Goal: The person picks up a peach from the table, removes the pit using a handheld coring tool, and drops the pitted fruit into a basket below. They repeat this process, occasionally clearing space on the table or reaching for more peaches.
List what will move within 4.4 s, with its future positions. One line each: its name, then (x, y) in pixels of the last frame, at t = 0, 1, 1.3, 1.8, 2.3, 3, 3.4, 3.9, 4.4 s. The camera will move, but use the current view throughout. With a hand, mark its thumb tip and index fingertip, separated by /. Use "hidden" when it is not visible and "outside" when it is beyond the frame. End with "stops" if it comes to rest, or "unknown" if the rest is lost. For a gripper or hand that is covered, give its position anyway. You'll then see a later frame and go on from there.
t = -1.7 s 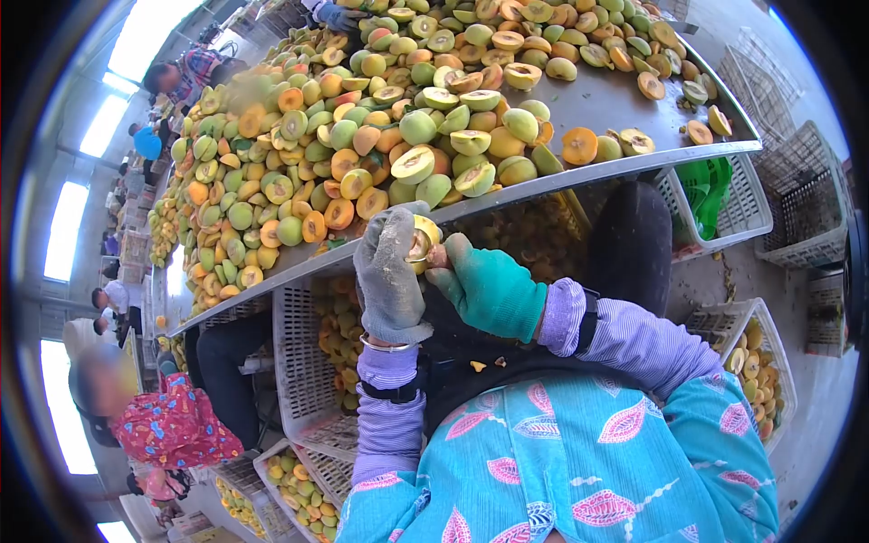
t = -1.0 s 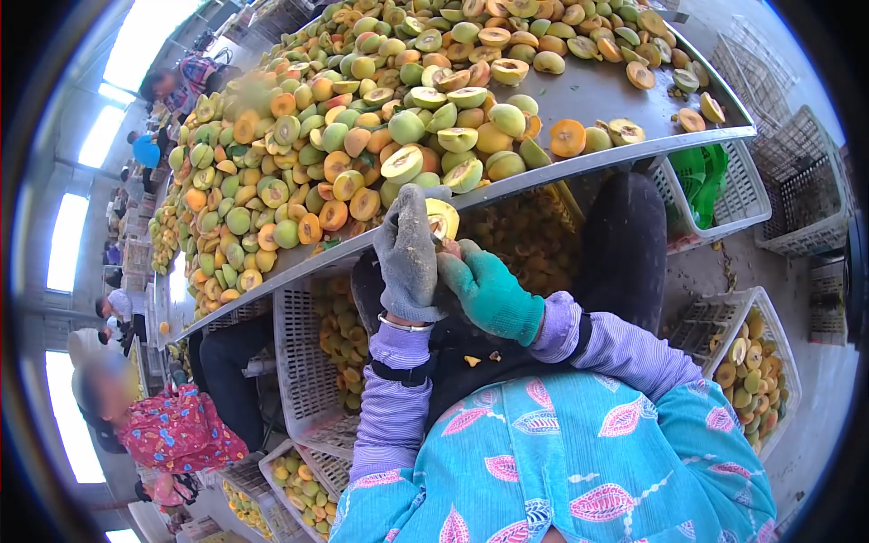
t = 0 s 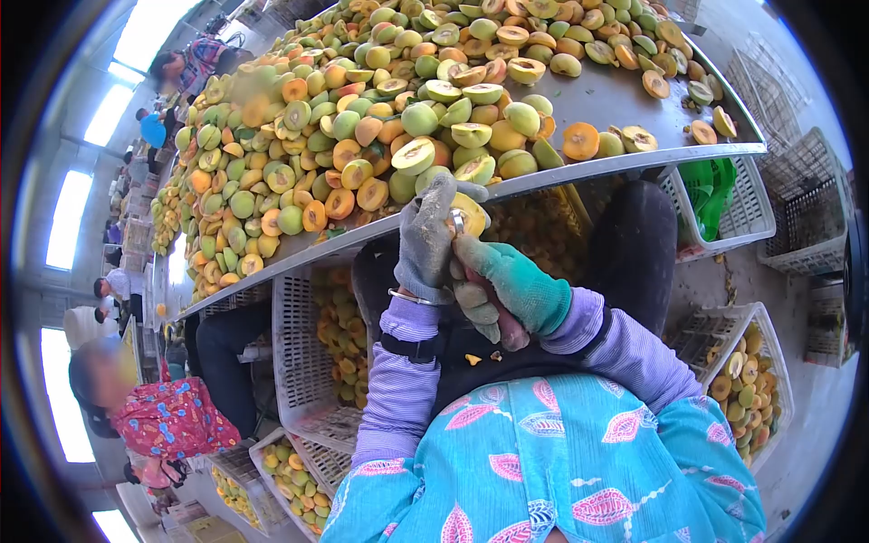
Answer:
ring-tipped coring tool: (468, 263) (497, 255) (490, 246) (511, 239) (444, 209) (455, 232) (449, 244) (490, 263) (471, 241)
yellow peach half: (467, 216) (452, 251) (449, 260) hidden hidden hidden hidden hidden hidden
yellow-green peach half: (413, 156) (413, 156) (413, 156) (414, 153) (422, 191) (438, 212) (444, 213) (442, 214) (423, 233)
left hand: (438, 176)/(476, 193) (452, 247)/(461, 227) (454, 262)/(456, 248) (418, 155)/(394, 144) (401, 181)/(418, 172) (410, 179)/(439, 181) (413, 188)/(436, 187) (395, 188)/(444, 183) (391, 213)/(420, 201)
right hand: (464, 235)/(459, 275) (498, 277)/(511, 263) (500, 264)/(509, 249) (504, 255)/(521, 252) (438, 226)/(456, 216) (445, 247)/(461, 245) (440, 245)/(440, 285) (502, 242)/(500, 285) (468, 270)/(484, 247)

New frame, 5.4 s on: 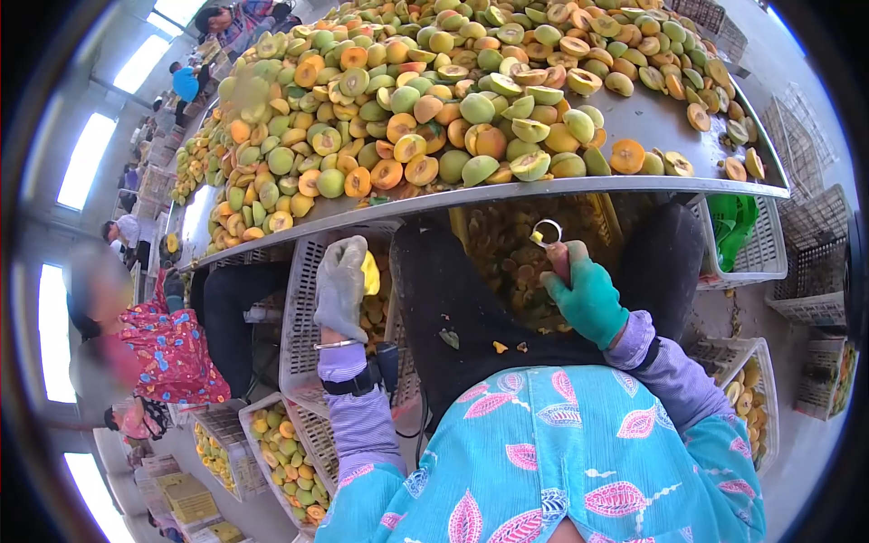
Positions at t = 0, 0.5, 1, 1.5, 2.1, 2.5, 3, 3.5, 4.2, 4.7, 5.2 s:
ring-tipped coring tool: (557, 254) (538, 214) (490, 208) (487, 218) (495, 234) (564, 231) (549, 238) (548, 236) (515, 214) (519, 219) (566, 235)
orange peach half: (387, 174) (392, 172) (467, 187) (479, 192) (491, 192) (493, 202) (472, 246) hidden hidden hidden hidden
yellow peach half: (409, 148) (409, 148) (409, 148) (409, 148) (409, 148) (409, 148) (409, 148) (425, 153) (514, 183) (524, 189) (501, 190)
left hand: (359, 239)/(360, 240) (408, 180)/(394, 169) (432, 160)/(464, 158) (443, 159)/(473, 165) (464, 154)/(495, 165) (465, 175)/(494, 170) (473, 240)/(472, 216) (422, 156)/(418, 137) (490, 170)/(503, 160) (504, 168)/(514, 176) (504, 187)/(494, 171)
right hand: (544, 277)/(561, 257) (529, 238)/(544, 217) (484, 225)/(502, 223) (476, 233)/(492, 235) (500, 217)/(490, 260) (559, 234)/(555, 257) (544, 257)/(552, 244) (542, 253)/(556, 242) (508, 230)/(522, 226) (513, 223)/(510, 235) (583, 224)/(562, 257)

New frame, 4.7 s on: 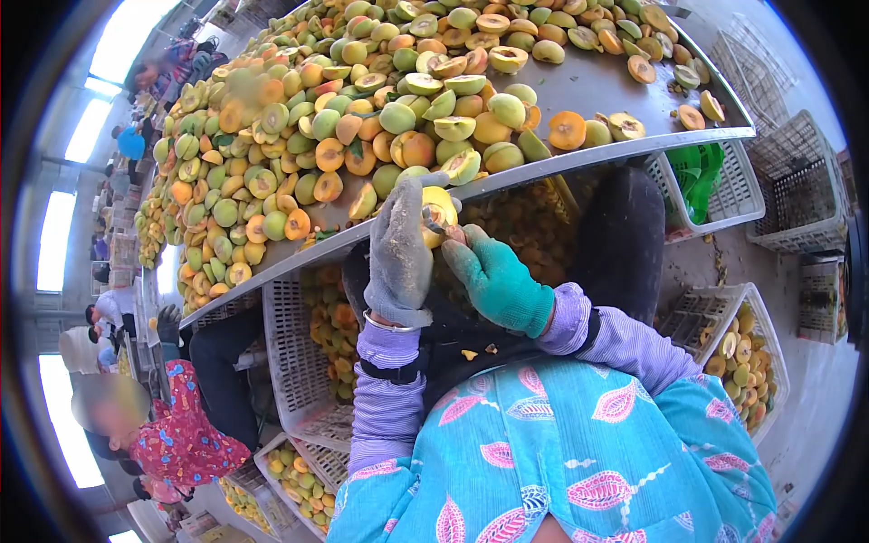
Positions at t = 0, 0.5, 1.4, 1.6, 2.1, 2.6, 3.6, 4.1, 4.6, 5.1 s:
ring-tipped coring tool: (452, 235) (496, 252) (503, 241) (495, 247) (416, 221) (431, 237) (473, 236) (494, 240) (414, 217) (429, 237)
yellow peach half: (437, 216) (412, 222) hidden hidden hidden hidden hidden hidden hidden hidden
yellow-orange peach half: (363, 201) (363, 201) (363, 201) (363, 201) (389, 214) (413, 222) (435, 250) hidden hidden hidden
orange peach half: (327, 187) (327, 187) (327, 187) (327, 187) (327, 187) (327, 187) (327, 187) (327, 187) (361, 203) (405, 227)
left hand: (420, 190)/(438, 190) (426, 209)/(415, 191) (320, 300)/(309, 285) (332, 199)/(322, 198) (358, 191)/(391, 185) (379, 192)/(411, 195) (435, 244)/(439, 224) (309, 244)/(298, 238) (350, 187)/(365, 182) (390, 212)/(398, 198)
right hand: (444, 244)/(447, 252) (514, 235)/(497, 277) (497, 255)/(509, 246) (489, 264)/(506, 258) (413, 240)/(430, 230) (424, 258)/(441, 251) (476, 258)/(483, 242) (493, 257)/(506, 249) (421, 237)/(427, 216) (427, 256)/(446, 247)

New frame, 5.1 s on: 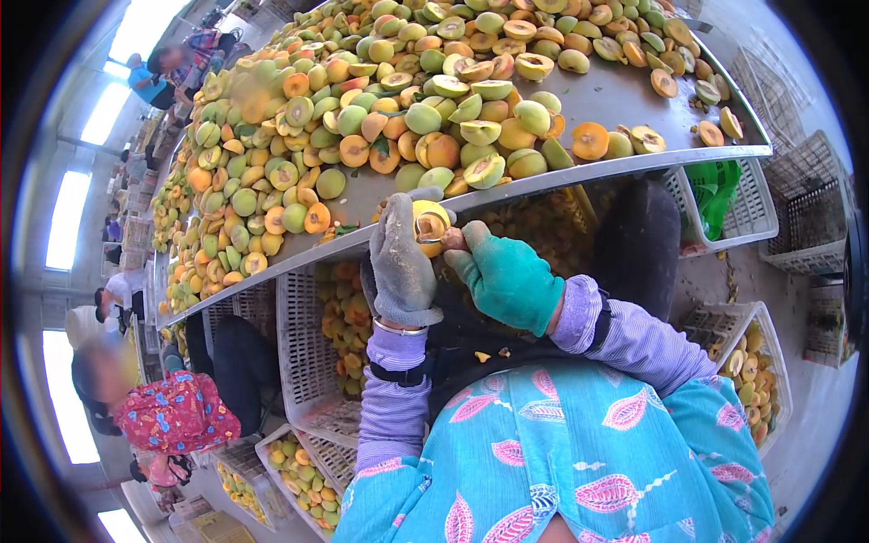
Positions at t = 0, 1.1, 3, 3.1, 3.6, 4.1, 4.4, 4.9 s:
ring-tipped coring tool: (452, 238) (510, 252) (429, 197) (440, 189) (429, 196) (425, 212) (446, 237) (522, 249)
orange peach half: hidden hidden (405, 180) (415, 179) (409, 175) (422, 188) (445, 204) (441, 219)
left hand: (415, 211)/(423, 198) (407, 220)/(444, 213) (421, 182)/(413, 152) (428, 172)/(418, 156) (376, 162)/(399, 156) (389, 158)/(427, 166) (415, 167)/(454, 182) (413, 201)/(439, 189)
right hand: (449, 257)/(468, 249) (504, 273)/(510, 275) (427, 213)/(444, 201) (437, 205)/(454, 197) (418, 203)/(435, 208) (422, 206)/(424, 244) (444, 225)/(442, 270) (516, 267)/(530, 275)

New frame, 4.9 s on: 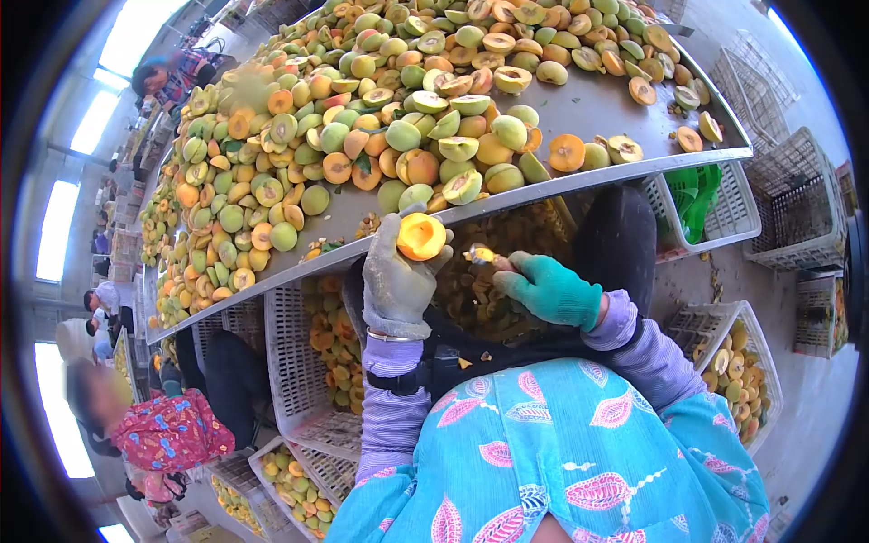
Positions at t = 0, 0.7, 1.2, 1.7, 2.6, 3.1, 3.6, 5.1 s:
ring-tipped coring tool: (500, 263) (502, 253) (472, 232) (425, 235) (431, 235) (431, 252) (439, 270) (476, 256)
green-skinned peach half: (392, 195) (392, 195) (356, 202) (401, 227) (412, 224) (423, 227) (430, 221) (430, 278)
left hand: (393, 219)/(419, 207) (346, 264)/(338, 251) (345, 193)/(363, 184) (387, 212)/(401, 200) (417, 215)/(409, 197) (400, 207)/(416, 202) (406, 185)/(436, 199) (433, 278)/(428, 260)
right hand: (494, 281)/(507, 287) (495, 270)/(512, 261) (461, 247)/(475, 238) (420, 252)/(439, 245) (423, 254)/(442, 244) (420, 268)/(432, 261) (433, 244)/(430, 286) (475, 275)/(482, 262)

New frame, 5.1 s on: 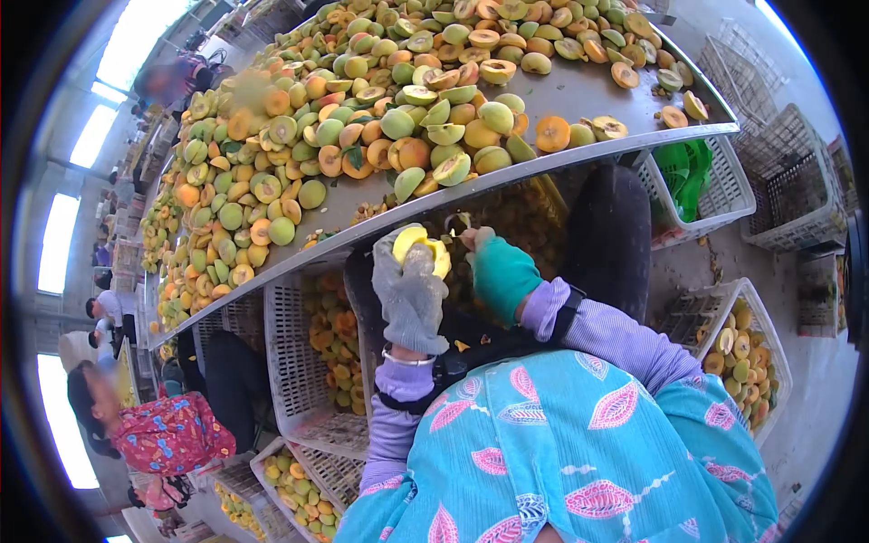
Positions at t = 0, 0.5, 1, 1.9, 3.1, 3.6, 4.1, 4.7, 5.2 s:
ring-tipped coring tool: (468, 236) (486, 238) (433, 209) (435, 238) (493, 245) (492, 206) (473, 221) (547, 170) (485, 203)
orange peach half: (330, 159) (330, 159) (326, 191) (418, 217) (423, 216) (430, 214) (435, 225) (514, 193) (465, 220)
left hand: (424, 250)/(419, 234) (312, 178)/(304, 167) (330, 180)/(335, 177) (411, 218)/(397, 195) (402, 197)/(424, 210) (417, 228)/(421, 187) (427, 233)/(438, 211) (482, 239)/(478, 231) (449, 238)/(450, 235)
right hand: (468, 255)/(474, 242) (483, 251)/(497, 251) (430, 229)/(442, 214) (422, 251)/(441, 251) (495, 242)/(488, 281) (486, 231)/(494, 209) (479, 246)/(482, 213) (520, 184)/(535, 172) (467, 231)/(484, 211)

